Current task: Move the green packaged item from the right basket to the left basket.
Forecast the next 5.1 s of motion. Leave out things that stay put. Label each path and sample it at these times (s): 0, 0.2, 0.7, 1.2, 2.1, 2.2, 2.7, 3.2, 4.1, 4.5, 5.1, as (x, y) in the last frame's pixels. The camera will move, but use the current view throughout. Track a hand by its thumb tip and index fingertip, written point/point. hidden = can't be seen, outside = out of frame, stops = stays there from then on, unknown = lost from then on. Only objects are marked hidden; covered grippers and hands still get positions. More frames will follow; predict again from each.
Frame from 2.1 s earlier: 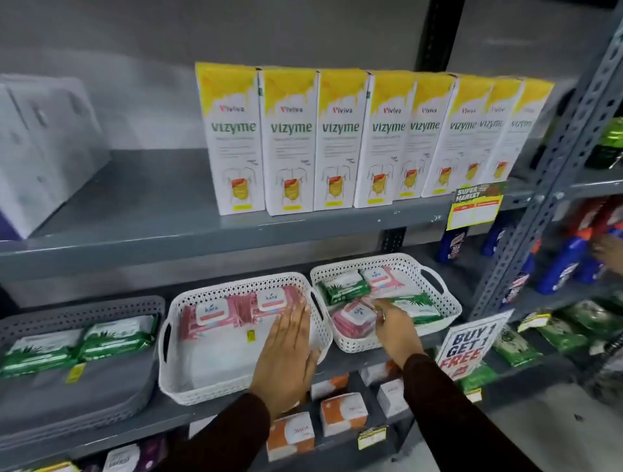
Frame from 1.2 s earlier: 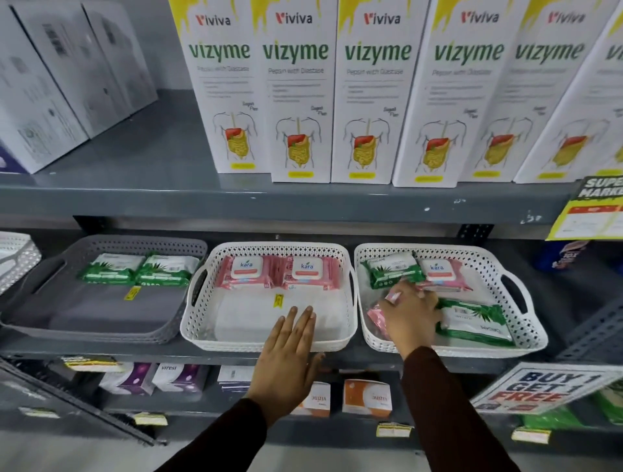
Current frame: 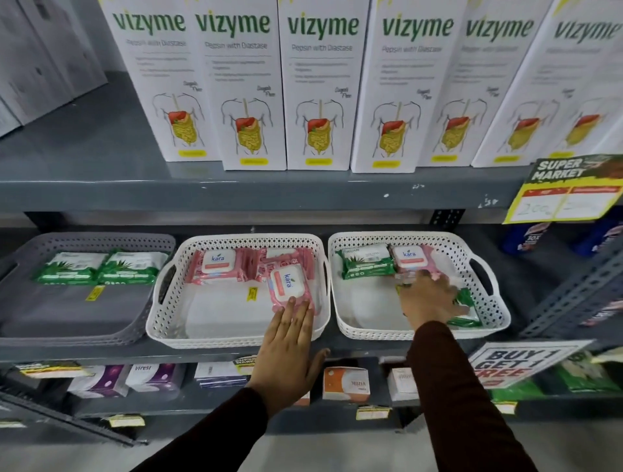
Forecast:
green and white wipes pack: (455, 307) (434, 304) (370, 297) (252, 271) (109, 292) (119, 293) stops
green and white wipes pack: (366, 261) (366, 261) (366, 261) (366, 261) (366, 261) (366, 261) (357, 261) (356, 279) (290, 254) (116, 259) (34, 284)
left hand: (326, 348)/(308, 308) (327, 347)/(310, 308) (319, 353)/(308, 313) (180, 351)/(165, 311) (69, 360)/(71, 327) (98, 361)/(97, 325) (234, 361)/(225, 324) (270, 362)/(258, 328) (198, 357)/(196, 328) (100, 360)/(104, 326) (12, 364)/(19, 334)
right hand: (407, 291)/(420, 283) (413, 299)/(422, 294) (369, 324)/(378, 296) (240, 301)/(264, 263) (104, 284)/(110, 269) (130, 277)/(131, 262) (363, 275)/(362, 257) (372, 304)/(363, 273) (284, 279)/(304, 256) (125, 290)/(134, 263) (86, 288)/(51, 280)

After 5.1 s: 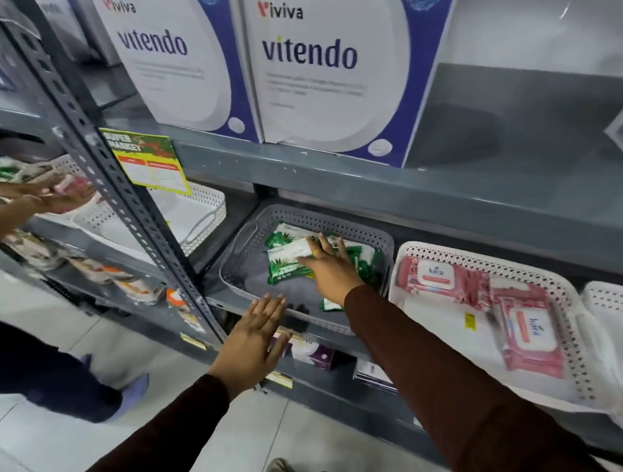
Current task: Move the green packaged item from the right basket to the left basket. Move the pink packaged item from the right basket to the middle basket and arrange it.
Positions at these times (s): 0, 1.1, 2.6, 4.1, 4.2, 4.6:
pink Kara wipes pack: (531, 333) (531, 333) hidden (501, 333) (524, 339) (520, 336)
pink Kara wipes pack: hidden outside (538, 316) (469, 328) stops
left hand: (289, 331)/(284, 301) (591, 439)/(540, 386) (469, 404)/(465, 364) (535, 393)/(512, 376) (560, 348)/(539, 356) (525, 302)/(536, 317)
right hand: (325, 271)/(298, 255) outside (524, 346)/(541, 314) (544, 358)/(529, 314) (560, 350)/(543, 324) (568, 343)/(553, 330)

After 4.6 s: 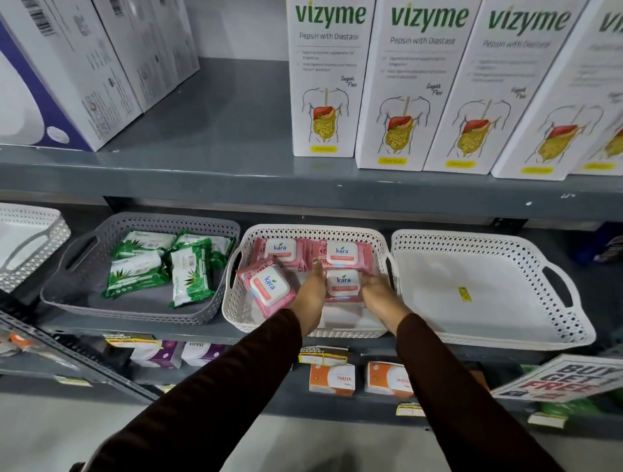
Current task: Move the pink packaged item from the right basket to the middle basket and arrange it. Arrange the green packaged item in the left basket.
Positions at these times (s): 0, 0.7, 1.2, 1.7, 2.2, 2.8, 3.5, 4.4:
green and white wipes pack: (190, 273) (190, 273) (188, 259) (193, 273) (191, 255) (176, 272) (174, 274) (175, 278)
green and white wipes pack: (135, 272) (135, 272) (135, 272) (135, 272) (135, 272) (135, 272) (133, 275) (122, 273)
left hand: (320, 255)/(340, 266) (253, 242)/(279, 268) (180, 240)/(222, 256) (140, 269)/(194, 281) (148, 243)/(173, 256) (132, 241)/(159, 259) (118, 274)/(127, 262) (167, 237)/(168, 230)
right hand: (359, 281)/(345, 273) (293, 268)/(275, 274) (281, 255)/(275, 249) (182, 231)/(192, 239) (204, 243)/(201, 249) (194, 281)/(181, 282) (169, 290)/(169, 264) (179, 233)/(189, 215)

